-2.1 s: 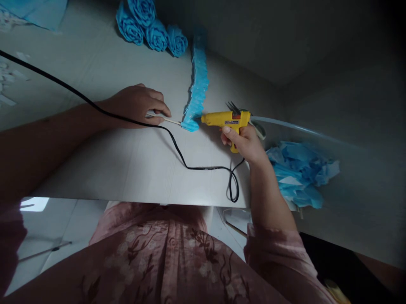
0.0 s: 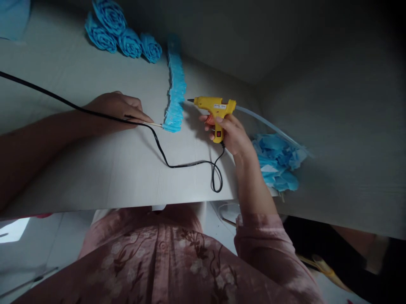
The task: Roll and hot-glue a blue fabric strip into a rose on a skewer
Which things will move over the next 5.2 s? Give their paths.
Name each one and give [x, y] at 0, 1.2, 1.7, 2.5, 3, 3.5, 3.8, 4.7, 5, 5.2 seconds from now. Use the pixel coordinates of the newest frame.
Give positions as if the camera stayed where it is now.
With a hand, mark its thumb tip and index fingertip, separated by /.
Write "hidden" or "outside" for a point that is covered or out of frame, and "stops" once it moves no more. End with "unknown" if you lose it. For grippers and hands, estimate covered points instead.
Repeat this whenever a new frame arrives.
left hand: [142, 119]/[151, 122] [141, 119]/[149, 121] [141, 119]/[150, 121] [142, 118]/[151, 121] [145, 119]/[152, 122] [144, 122]/[152, 121] [144, 118]/[146, 123] [142, 114]/[147, 119] [141, 116]/[143, 120] [140, 115]/[143, 120]
right hand: [209, 117]/[208, 117] [217, 106]/[206, 109] [215, 106]/[208, 112] [219, 104]/[210, 113] [210, 112]/[206, 115] [204, 117]/[202, 118] [207, 114]/[204, 117] stops

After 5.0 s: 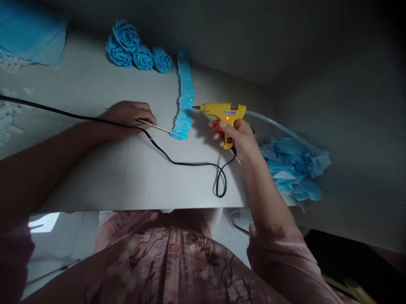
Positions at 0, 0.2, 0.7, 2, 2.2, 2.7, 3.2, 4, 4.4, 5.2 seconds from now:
yellow hot glue gun: [225, 113] [225, 114] [226, 113] [213, 104] [213, 111] [211, 111] [211, 113] [208, 118] [213, 115] [213, 114]
thin wooden skewer: [157, 127] [156, 127] [156, 126] [147, 123] stops
left hand: [152, 123]/[154, 127] [151, 123]/[154, 127] [151, 122]/[155, 126] [144, 119]/[146, 122] [144, 119]/[147, 122] [146, 120]/[146, 124] [145, 119]/[146, 124] [145, 120]/[144, 123] [144, 119]/[145, 123] [144, 119]/[148, 123]
right hand: [216, 120]/[213, 122] [215, 120]/[213, 121] [216, 120]/[214, 122] [203, 108]/[204, 111] [206, 115]/[205, 121] [204, 116]/[204, 122] [202, 118]/[203, 123] [205, 124]/[200, 128] [211, 121]/[204, 131] [206, 122]/[205, 130]

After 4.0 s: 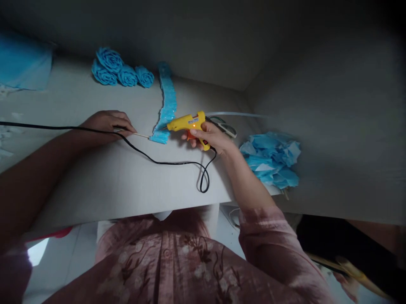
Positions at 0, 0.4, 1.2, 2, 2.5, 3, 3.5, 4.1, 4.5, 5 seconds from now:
right hand: [186, 130]/[184, 134] [191, 127]/[189, 136] [187, 128]/[190, 135] [181, 132]/[183, 140] [178, 132]/[182, 141] [178, 131]/[184, 141] [177, 132]/[185, 143] [178, 133]/[187, 143] stops

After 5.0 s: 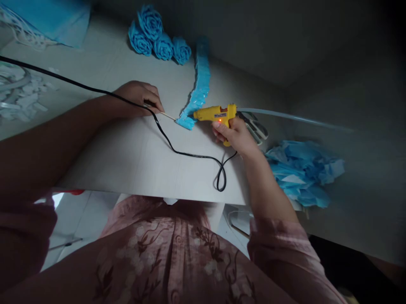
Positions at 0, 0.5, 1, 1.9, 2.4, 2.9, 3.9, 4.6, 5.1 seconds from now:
yellow hot glue gun: [218, 115] [221, 116] [220, 118] [234, 105] [234, 106] [233, 106] [231, 107] [219, 114] [219, 114]
left hand: [160, 109]/[162, 112] [161, 109]/[162, 112] [162, 109]/[161, 113] [164, 107]/[162, 112] [161, 108]/[165, 112] [162, 108]/[162, 113] [168, 105]/[162, 111] [168, 107]/[163, 112] [164, 107]/[163, 112]
right hand: [211, 120]/[217, 134] [213, 122]/[223, 136] [209, 126]/[219, 134] [221, 105]/[225, 120] [222, 103]/[225, 119] [221, 105]/[223, 118] [221, 107]/[222, 120] [213, 117]/[214, 132] [212, 117]/[214, 134]

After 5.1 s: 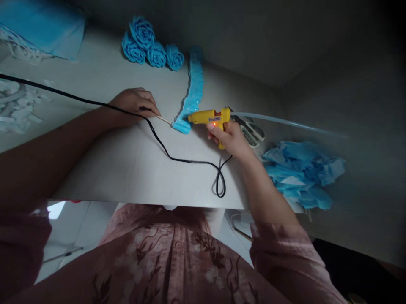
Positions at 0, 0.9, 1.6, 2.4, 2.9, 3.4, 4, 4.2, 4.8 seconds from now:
yellow hot glue gun: [213, 118] [215, 118] [216, 121] [230, 116] [231, 115] [233, 110] [232, 107] [233, 107] [233, 110]
right hand: [206, 122]/[210, 138] [204, 123]/[216, 137] [206, 127]/[218, 137] [220, 116]/[227, 131] [218, 127]/[228, 126] [221, 121]/[228, 118] [224, 113]/[229, 121] [225, 113]/[230, 120] [229, 117]/[237, 125]

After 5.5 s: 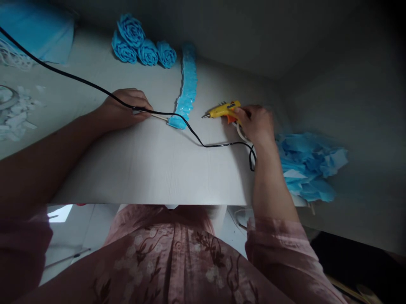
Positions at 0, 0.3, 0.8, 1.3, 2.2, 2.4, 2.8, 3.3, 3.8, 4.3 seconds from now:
yellow hot glue gun: [226, 110] [227, 110] [227, 109] [224, 109] [228, 92] [238, 89] [235, 92] [216, 102] [214, 106] [210, 109]
right hand: [231, 107]/[231, 116] [242, 98]/[236, 109] [253, 107]/[241, 104] [235, 108]/[235, 111] [225, 103]/[231, 96] [226, 101]/[229, 100] [219, 105]/[226, 106] [206, 112]/[210, 113] [210, 109]/[210, 117] [209, 110]/[207, 121]

